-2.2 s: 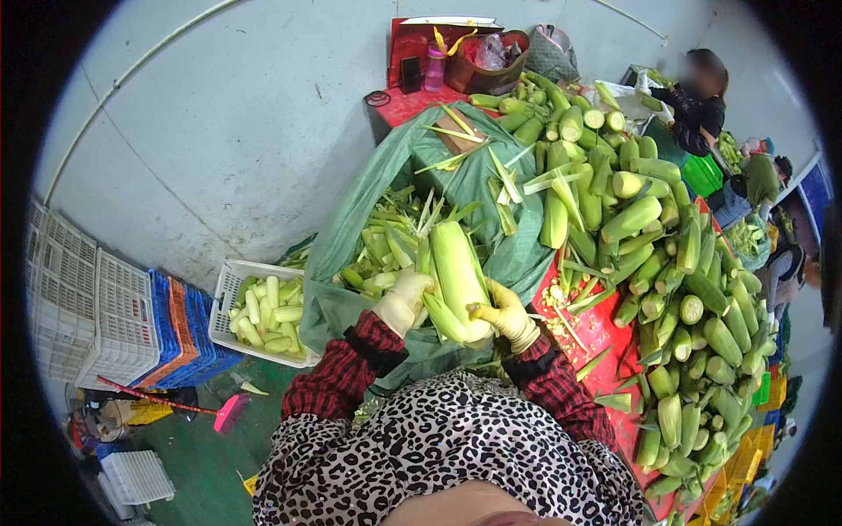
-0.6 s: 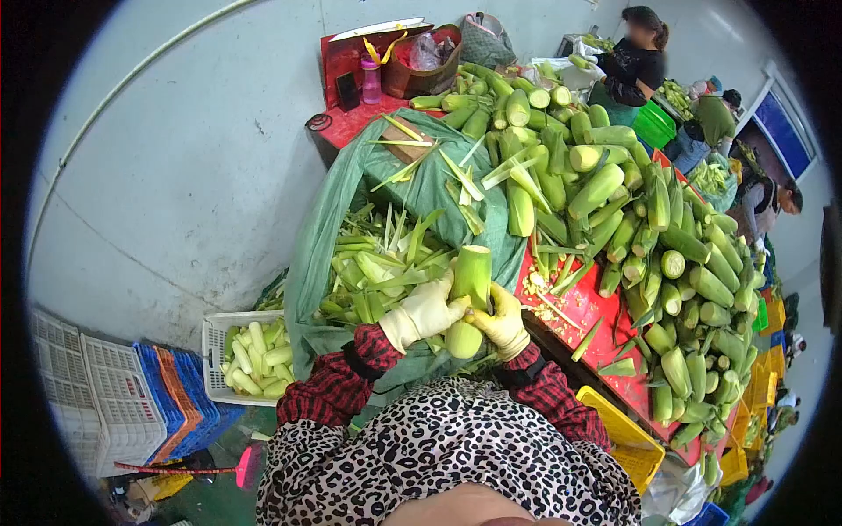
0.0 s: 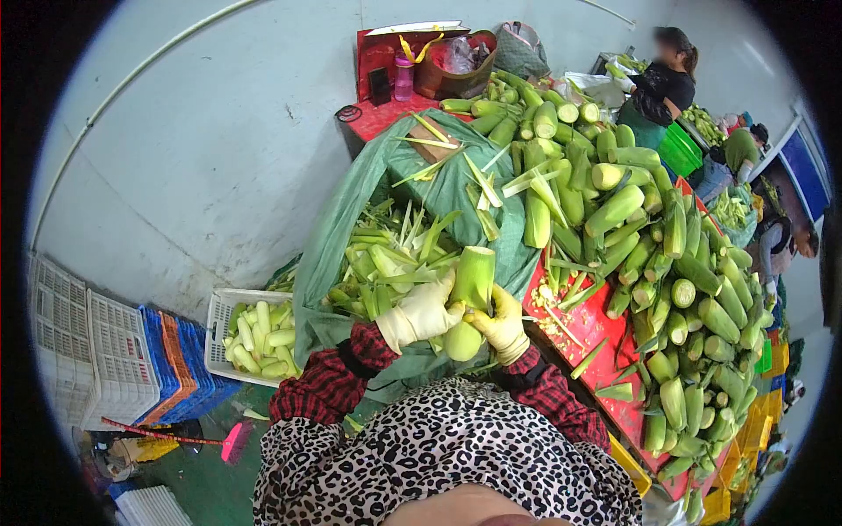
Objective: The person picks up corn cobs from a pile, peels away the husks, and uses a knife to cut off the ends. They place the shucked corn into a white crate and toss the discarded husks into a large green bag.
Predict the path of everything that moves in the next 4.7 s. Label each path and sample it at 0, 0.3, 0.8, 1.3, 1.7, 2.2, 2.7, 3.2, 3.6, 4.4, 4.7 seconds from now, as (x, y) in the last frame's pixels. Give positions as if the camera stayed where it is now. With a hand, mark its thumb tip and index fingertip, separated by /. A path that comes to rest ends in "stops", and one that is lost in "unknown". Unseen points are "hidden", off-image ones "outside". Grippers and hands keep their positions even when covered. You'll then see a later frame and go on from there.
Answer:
ear of corn: (470, 300) (474, 302) (476, 312) (475, 308) (494, 301) (482, 288) (531, 264) (495, 243) (470, 261) (384, 254) (329, 256)
small curved knife: hidden hidden hidden (483, 297) (490, 288) (499, 278) (501, 267) (503, 254) (505, 245) (545, 230) (530, 233)
left hand: (457, 306)/(456, 264) (460, 308)/(459, 265) (453, 305)/(461, 280) (454, 299)/(457, 274) (469, 295)/(479, 276) (460, 276)/(462, 274) (367, 271)/(379, 268) (515, 276)/(488, 231) (486, 283)/(472, 245) (370, 242)/(380, 233) (290, 246)/(312, 240)
right hand: (464, 312)/(472, 287) (467, 316)/(478, 291) (471, 327)/(476, 299) (464, 310)/(481, 283) (486, 307)/(495, 284) (476, 286)/(488, 263) (581, 248)/(570, 245) (499, 240)/(503, 228) (489, 260)/(485, 255) (509, 239)/(502, 240) (497, 241)/(485, 232)

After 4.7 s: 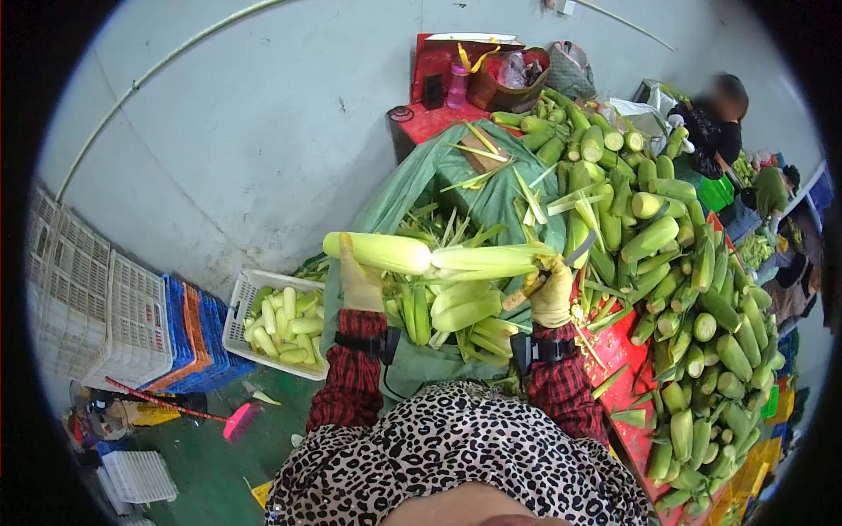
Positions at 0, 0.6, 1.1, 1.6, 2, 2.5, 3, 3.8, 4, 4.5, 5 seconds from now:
ear of corn: (378, 251) (364, 263) (593, 369) (595, 462) hidden hidden hidden hidden hidden hidden hidden
ear of corn: (642, 329) (642, 329) (642, 329) (642, 329) (647, 326) (633, 343) (571, 309) (484, 313) (481, 312) (479, 319) (450, 319)
small curved knife: (576, 252) (531, 243) hidden hidden hidden (649, 362) (624, 373) (569, 362) (551, 357) (499, 344) (498, 324)
left hand: (341, 235)/(361, 233) (348, 243)/(347, 240) (574, 383)/(595, 330) (562, 362)/(568, 339) (549, 348)/(546, 327) (576, 355)/(578, 327) (596, 303)/(587, 286) (471, 281)/(490, 284) (468, 277)/(491, 279) (469, 287)/(493, 287) (428, 289)/(475, 294)
right hand: (545, 256)/(535, 247) (518, 250)/(534, 234) (595, 372)/(619, 348) (624, 435)/(626, 437) (640, 328)/(655, 340) (640, 361)/(629, 367) (610, 369)/(589, 364) (505, 335)/(512, 293) (505, 334)/(511, 299) (500, 335)/(494, 311) (546, 208)/(540, 208)

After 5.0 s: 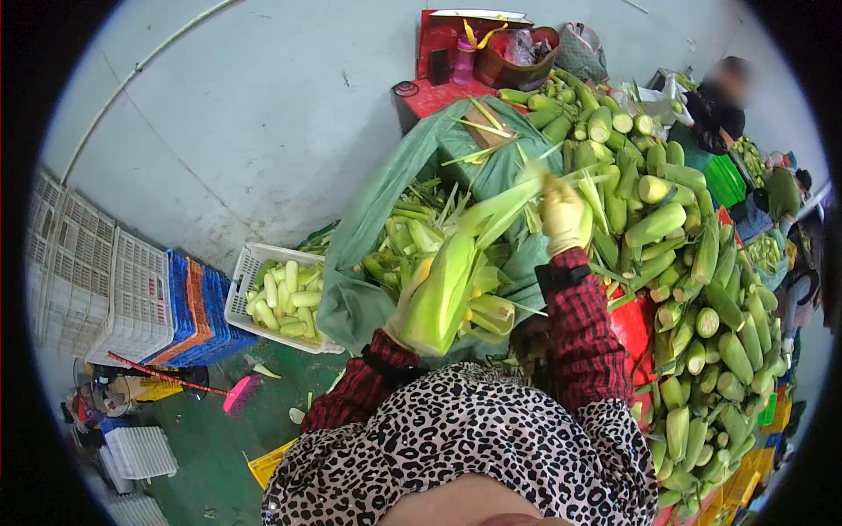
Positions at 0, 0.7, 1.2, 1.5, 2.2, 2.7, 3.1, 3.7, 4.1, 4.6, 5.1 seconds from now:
ear of corn: (441, 292) (485, 261) (492, 270) (499, 279) (512, 279) (494, 271) (451, 271) (460, 280) (443, 291) (446, 273) (445, 294)
small curved knife: (489, 299) (491, 274) (501, 283) hidden hidden hidden (493, 270) (469, 284) (463, 283) (456, 281) (462, 275)
left hand: (417, 259)/(466, 266) (484, 259)/(479, 245) (479, 270)/(484, 255) (477, 278)/(491, 251) (457, 276)/(478, 244) (500, 294)/(499, 243) (474, 275)/(465, 239) (471, 298)/(466, 267) (458, 311)/(456, 273) (461, 291)/(455, 258) (457, 311)/(457, 274)
right hand: (545, 183)/(539, 183) (474, 294)/(498, 272) (484, 303)/(507, 281) (506, 307)/(497, 291) (501, 302)/(512, 271) (485, 306)/(500, 255) (490, 276)/(487, 251) (481, 287)/(482, 279) (511, 269)/(511, 262) (472, 285)/(469, 273) (486, 272)/(487, 263)

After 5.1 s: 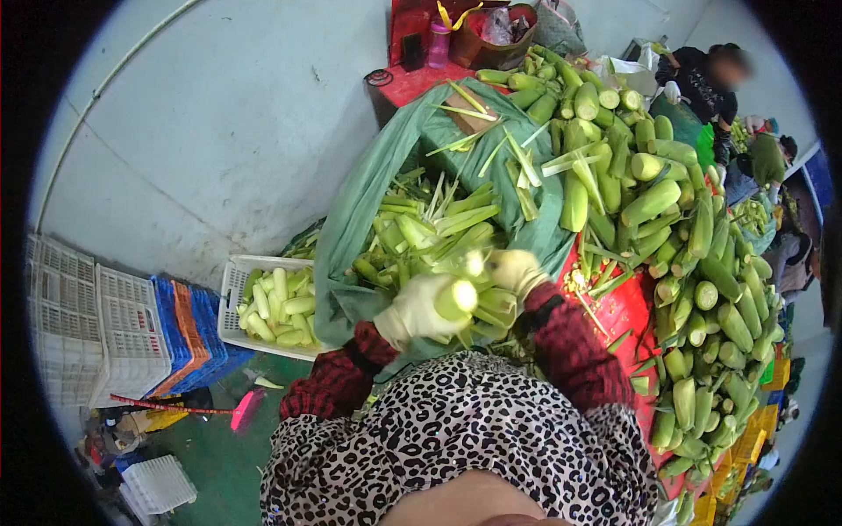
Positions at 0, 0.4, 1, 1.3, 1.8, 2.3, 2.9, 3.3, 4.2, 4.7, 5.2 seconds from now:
ear of corn: (454, 301) (442, 271) (450, 276) (448, 279) (431, 292) (437, 273) (468, 281) (593, 364) hidden hidden hidden
ear of corn: (651, 203) (651, 203) (651, 203) (651, 203) (651, 203) (651, 203) (651, 203) (651, 203) (651, 203) (645, 214) (523, 258)
small curved knife: (468, 277) (472, 271) (457, 287) (462, 283) (473, 269) (484, 256) hidden hidden hidden hidden (583, 266)
left hand: (469, 317)/(463, 278) (458, 288)/(447, 253) (467, 295)/(459, 265) (462, 299)/(451, 268) (447, 307)/(435, 281) (456, 288)/(444, 253) (487, 299)/(476, 238) (538, 325)/(559, 265) (509, 307)/(506, 275) (497, 311)/(487, 275) (536, 290)/(515, 229)
right hand: (489, 268)/(487, 258) (479, 273)/(472, 255) (474, 287)/(473, 278) (470, 283)/(463, 260) (451, 277)/(445, 258) (485, 262)/(482, 246) (499, 300)/(506, 256) (603, 374)/(624, 352) (661, 239)/(663, 240) (657, 218)/(640, 214) (577, 277)/(557, 268)

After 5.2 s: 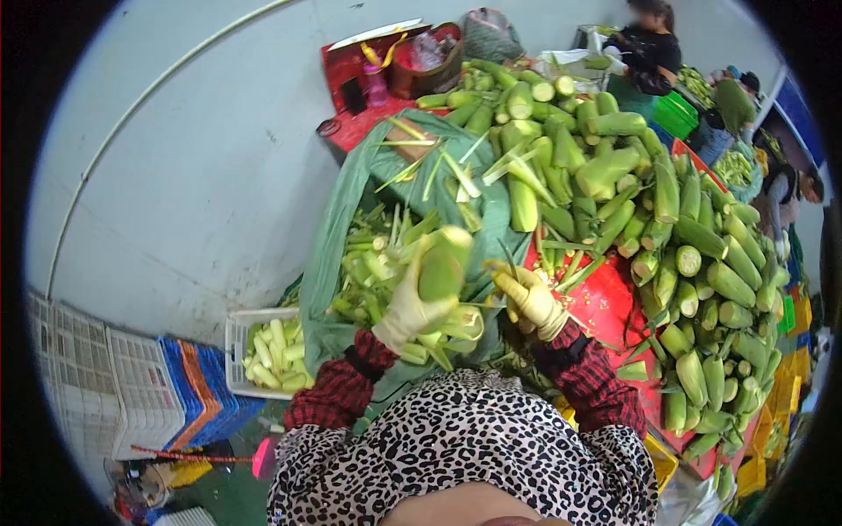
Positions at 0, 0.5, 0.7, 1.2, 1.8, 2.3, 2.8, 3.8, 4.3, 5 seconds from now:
ear of corn: (443, 267) (400, 301) (407, 301) (409, 306) (402, 314) (391, 313) (361, 343) (316, 343) (355, 310) (365, 287)
small curved knife: (509, 262) (419, 336) (418, 332) (422, 315) (414, 318) hidden hidden hidden (365, 278) (398, 257)
left hand: (458, 295)/(433, 242) (377, 278)/(409, 276) (381, 279)/(411, 275) (379, 286)/(408, 279) (378, 293)/(402, 284) (362, 293)/(385, 282) (328, 318)/(346, 307) (280, 353)/(297, 334) (354, 299)/(350, 290) (360, 289)/(342, 270)
right hand: (499, 274)/(487, 269) (439, 330)/(405, 282) (435, 321)/(404, 276) (434, 323)/(422, 281) (426, 319)/(409, 283) (419, 301)/(414, 285) (351, 343)/(353, 322) (312, 295)/(314, 296) (360, 308)/(360, 301) (389, 287)/(385, 287)

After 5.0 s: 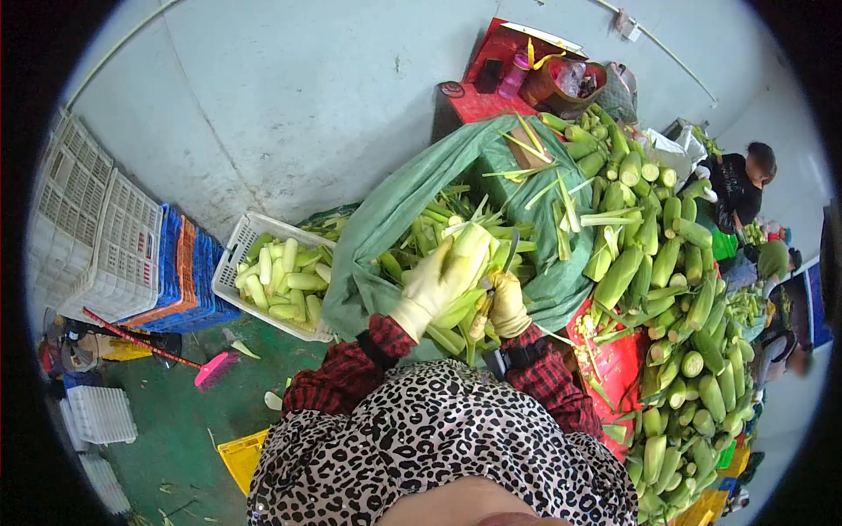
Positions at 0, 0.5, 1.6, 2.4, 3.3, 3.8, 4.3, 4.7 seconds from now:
ear of corn: (463, 266) (455, 264) (424, 233) (601, 425) hidden hidden hidden hidden
large green bag: (455, 241) (455, 241) (455, 241) (455, 241) (456, 254) (461, 252) (468, 257) (470, 261)
left hand: (468, 267)/(447, 238) (451, 250)/(481, 250) (429, 226)/(420, 203) (474, 297)/(471, 283) (341, 294)/(339, 303) (333, 314)/(330, 318) (343, 320)/(337, 327) (354, 315)/(348, 320)
right hand: (487, 276)/(482, 275) (500, 280)/(482, 272) (537, 252)/(555, 238) (613, 431)/(632, 420) (552, 385)/(556, 372) (429, 298)/(434, 304) (478, 324)/(480, 323) (523, 299)/(522, 287)

